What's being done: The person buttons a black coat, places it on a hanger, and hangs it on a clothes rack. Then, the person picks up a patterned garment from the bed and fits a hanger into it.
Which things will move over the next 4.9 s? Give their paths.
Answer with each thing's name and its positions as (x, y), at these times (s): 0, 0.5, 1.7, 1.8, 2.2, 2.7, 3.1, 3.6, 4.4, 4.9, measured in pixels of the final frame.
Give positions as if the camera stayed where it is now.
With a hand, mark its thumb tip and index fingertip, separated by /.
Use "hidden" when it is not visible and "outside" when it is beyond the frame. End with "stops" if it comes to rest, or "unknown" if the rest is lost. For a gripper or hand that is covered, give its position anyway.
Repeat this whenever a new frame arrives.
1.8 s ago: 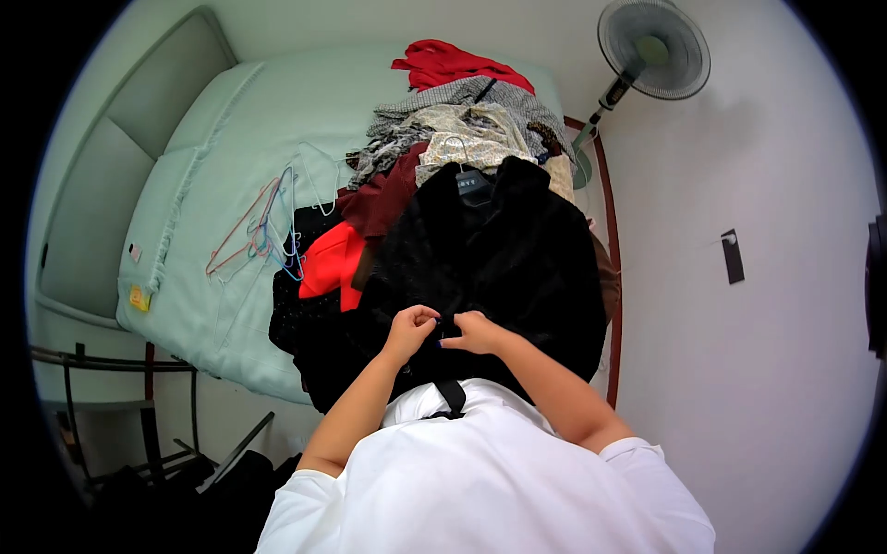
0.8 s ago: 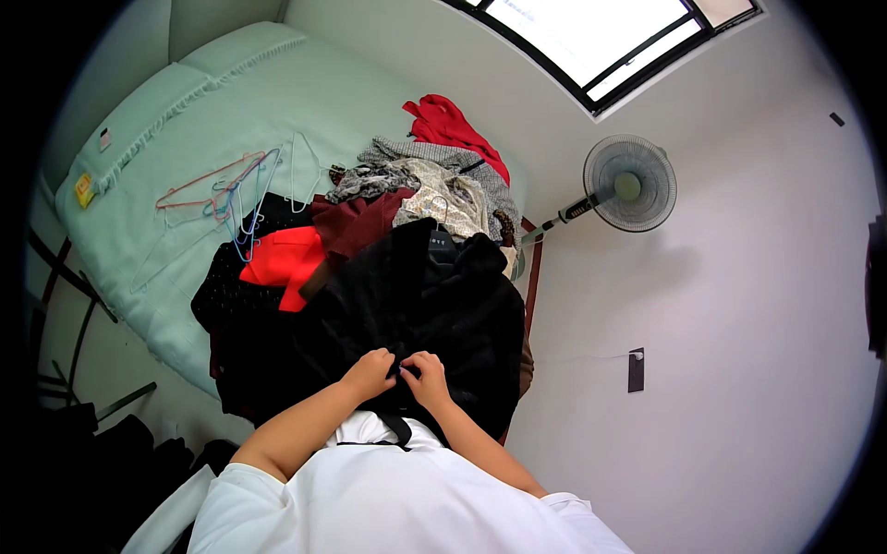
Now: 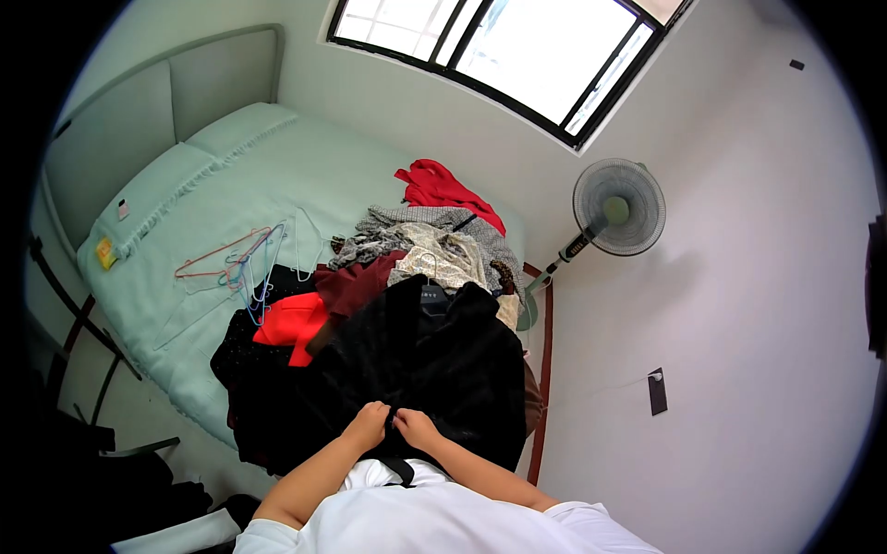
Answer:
left hand: (382, 421)/(388, 413) (352, 386)/(352, 380) (369, 402)/(372, 390) (374, 404)/(376, 393) (379, 406)/(379, 396) (386, 413)/(385, 399) (384, 416)/(384, 401) (380, 415)/(383, 401) (358, 419)/(359, 418) (378, 401)/(364, 399)
right hand: (394, 418)/(399, 419) (429, 416)/(425, 419) (405, 409)/(408, 410) (399, 407)/(401, 412) (390, 403)/(393, 400) (394, 404)/(392, 402) (392, 407)/(389, 396) (388, 415)/(392, 376) (414, 416)/(406, 404) (421, 405)/(421, 403)

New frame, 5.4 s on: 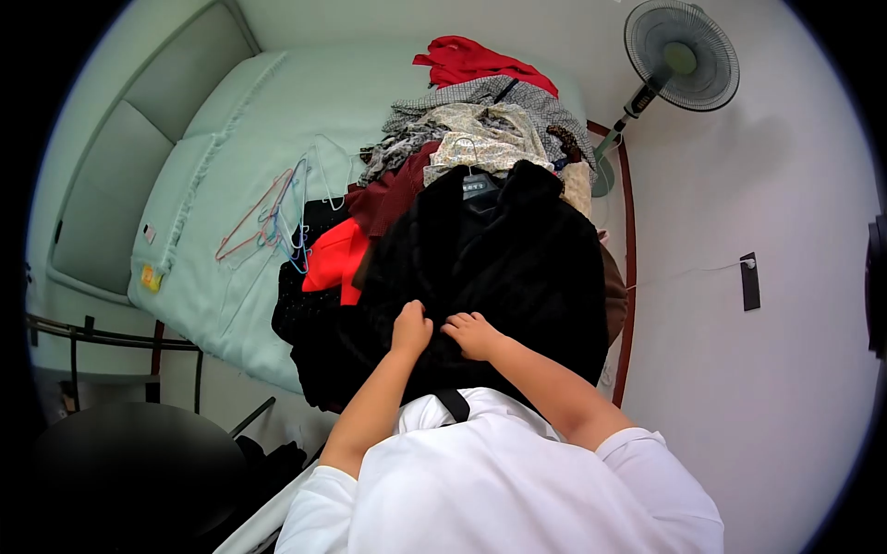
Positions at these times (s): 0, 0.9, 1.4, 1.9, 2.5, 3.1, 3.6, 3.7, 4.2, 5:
black fur coat: (478, 274) (476, 277) (477, 279) (477, 278) (480, 279) (479, 276) (476, 281) (476, 280) (483, 282) (470, 300)
wide black coat hanger: (477, 184) (477, 184) (477, 184) (477, 184) (477, 184) (477, 184) (477, 184) (477, 184) (477, 184) (481, 213)
left hand: (424, 317)/(421, 310) (406, 321)/(402, 310) (413, 307)/(410, 295) (407, 299)/(409, 287) (407, 280)/(412, 273) (435, 288)/(431, 270) (426, 340)/(437, 321) (421, 338)/(427, 322) (421, 296)/(403, 276) (403, 331)/(387, 313)
right hand: (463, 343)/(448, 330) (458, 334)/(452, 326) (455, 312)/(451, 299) (449, 300)/(442, 288) (446, 296)/(445, 279) (449, 275)/(449, 255) (505, 282)/(527, 251) (532, 267)/(558, 241) (550, 240)/(571, 205) (547, 269)/(546, 248)

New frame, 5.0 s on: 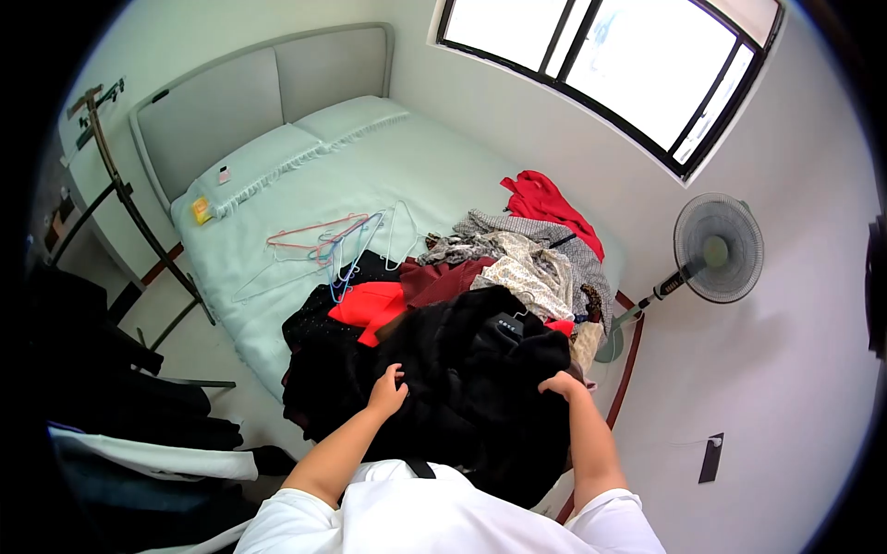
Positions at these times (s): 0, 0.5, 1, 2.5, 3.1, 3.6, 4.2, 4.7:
black fur coat: (468, 388) (466, 423) (452, 520) outside (445, 552) (493, 449) (447, 421) (438, 429)
wide black coat hanger: (507, 327) (505, 336) (494, 416) (203, 224) (569, 201) (542, 341) (524, 321) (523, 328)
left hand: (405, 386)/(399, 366) (391, 429)/(384, 408) (319, 424)/(305, 399) unknown
right hand: (538, 389)/(544, 375) (562, 427)/(583, 402) (606, 516)/(635, 497) (553, 478)/(587, 461) (713, 472)/(749, 447) (580, 434)/(603, 419) (561, 383)/(585, 372) (437, 516)/(454, 504)

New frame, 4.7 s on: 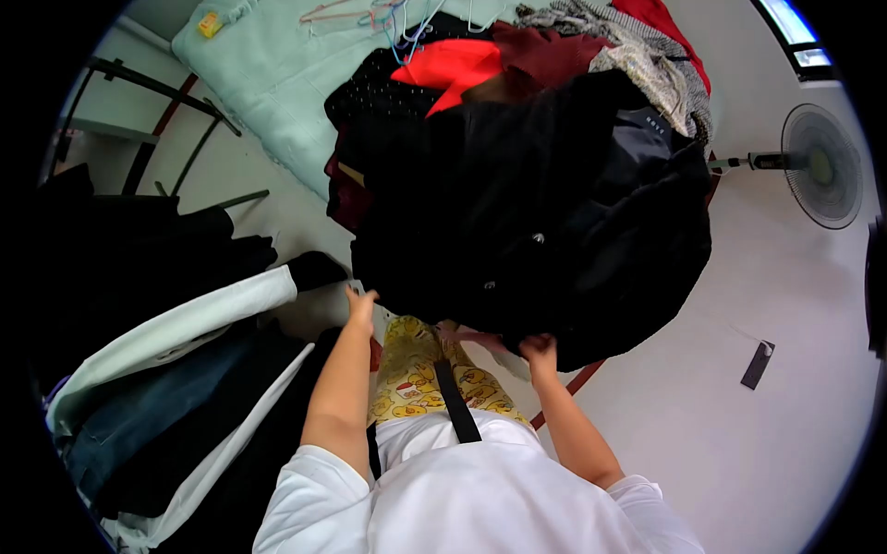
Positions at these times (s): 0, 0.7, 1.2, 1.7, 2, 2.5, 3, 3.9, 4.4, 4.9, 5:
black fur coat: (534, 229) (537, 236) (535, 242) (532, 259) (534, 237) (536, 247) (524, 255) (522, 251) (540, 243) (587, 225) (594, 221)
left hand: (377, 294)/(349, 284) (341, 262)/(335, 266) (349, 264)/(362, 268) (318, 224)/(317, 229) (329, 215)/(328, 224) (357, 289)/(355, 279) (339, 274)/(331, 252) (381, 327)/(389, 316) (384, 275)/(388, 262) (483, 246)/(479, 223) (496, 235)/(492, 208)
right hand: (519, 345)/(536, 328) (566, 356)/(573, 371) (470, 360)/(479, 335) (522, 380)/(529, 368) (584, 314)/(566, 304) (569, 276)/(561, 266) (472, 352)/(500, 329) (506, 376)/(516, 367) (557, 355)/(566, 348) (588, 264)/(606, 240) (596, 237)/(615, 205)

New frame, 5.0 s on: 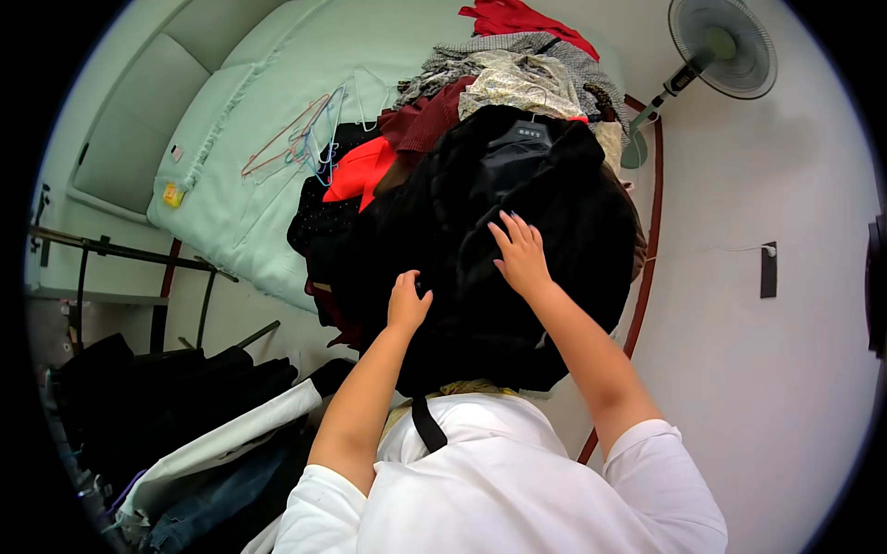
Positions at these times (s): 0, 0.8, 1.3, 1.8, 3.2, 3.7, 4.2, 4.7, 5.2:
black fur coat: (495, 245) (490, 232) (496, 229) (487, 231) (484, 239) (484, 235) (492, 230) (496, 225) (503, 219)
left hand: (428, 293)/(417, 274) (431, 247)/(424, 240) (462, 252)/(462, 239) (439, 259)/(434, 250) (449, 272)/(442, 250) (433, 245)/(425, 239) (419, 244)/(423, 241) (417, 245)/(416, 244) (421, 254)/(417, 253)
right hand: (499, 257)/(494, 225) (495, 182)/(496, 164) (481, 234)/(470, 206) (483, 228)/(476, 213) (458, 232)/(472, 235) (448, 228)/(460, 224) (449, 262)/(444, 237) (447, 259)/(442, 246) (448, 250)/(441, 243)

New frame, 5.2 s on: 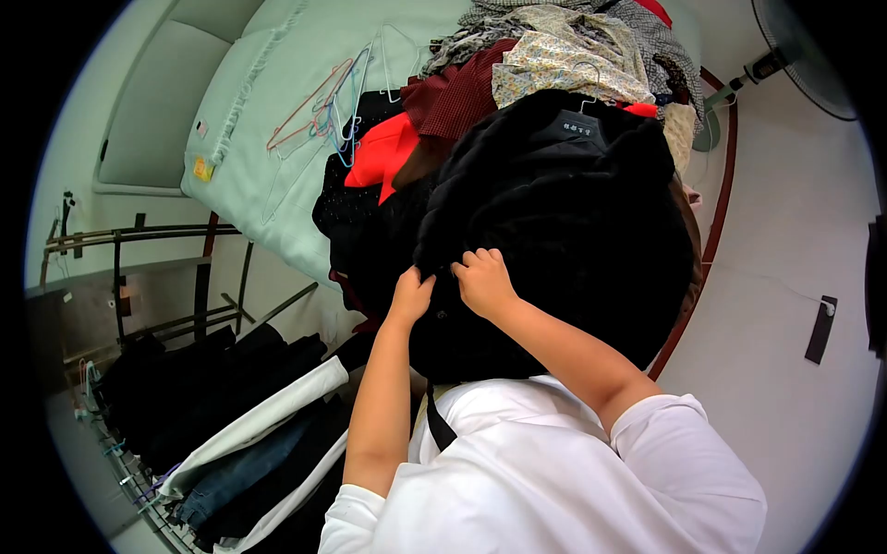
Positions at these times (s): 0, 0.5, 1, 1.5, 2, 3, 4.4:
left hand: (433, 276)/(430, 270) (447, 284)/(441, 269) (443, 281)/(440, 269) (435, 276)/(427, 268) (440, 278)/(434, 266) (452, 285)/(446, 276) (461, 248)/(436, 228)
right hand: (463, 275)/(455, 267) (461, 275)/(455, 273) (462, 265)/(452, 236) (452, 259)/(447, 253) (459, 275)/(453, 258) (459, 265)/(450, 246) (634, 226)/(648, 192)

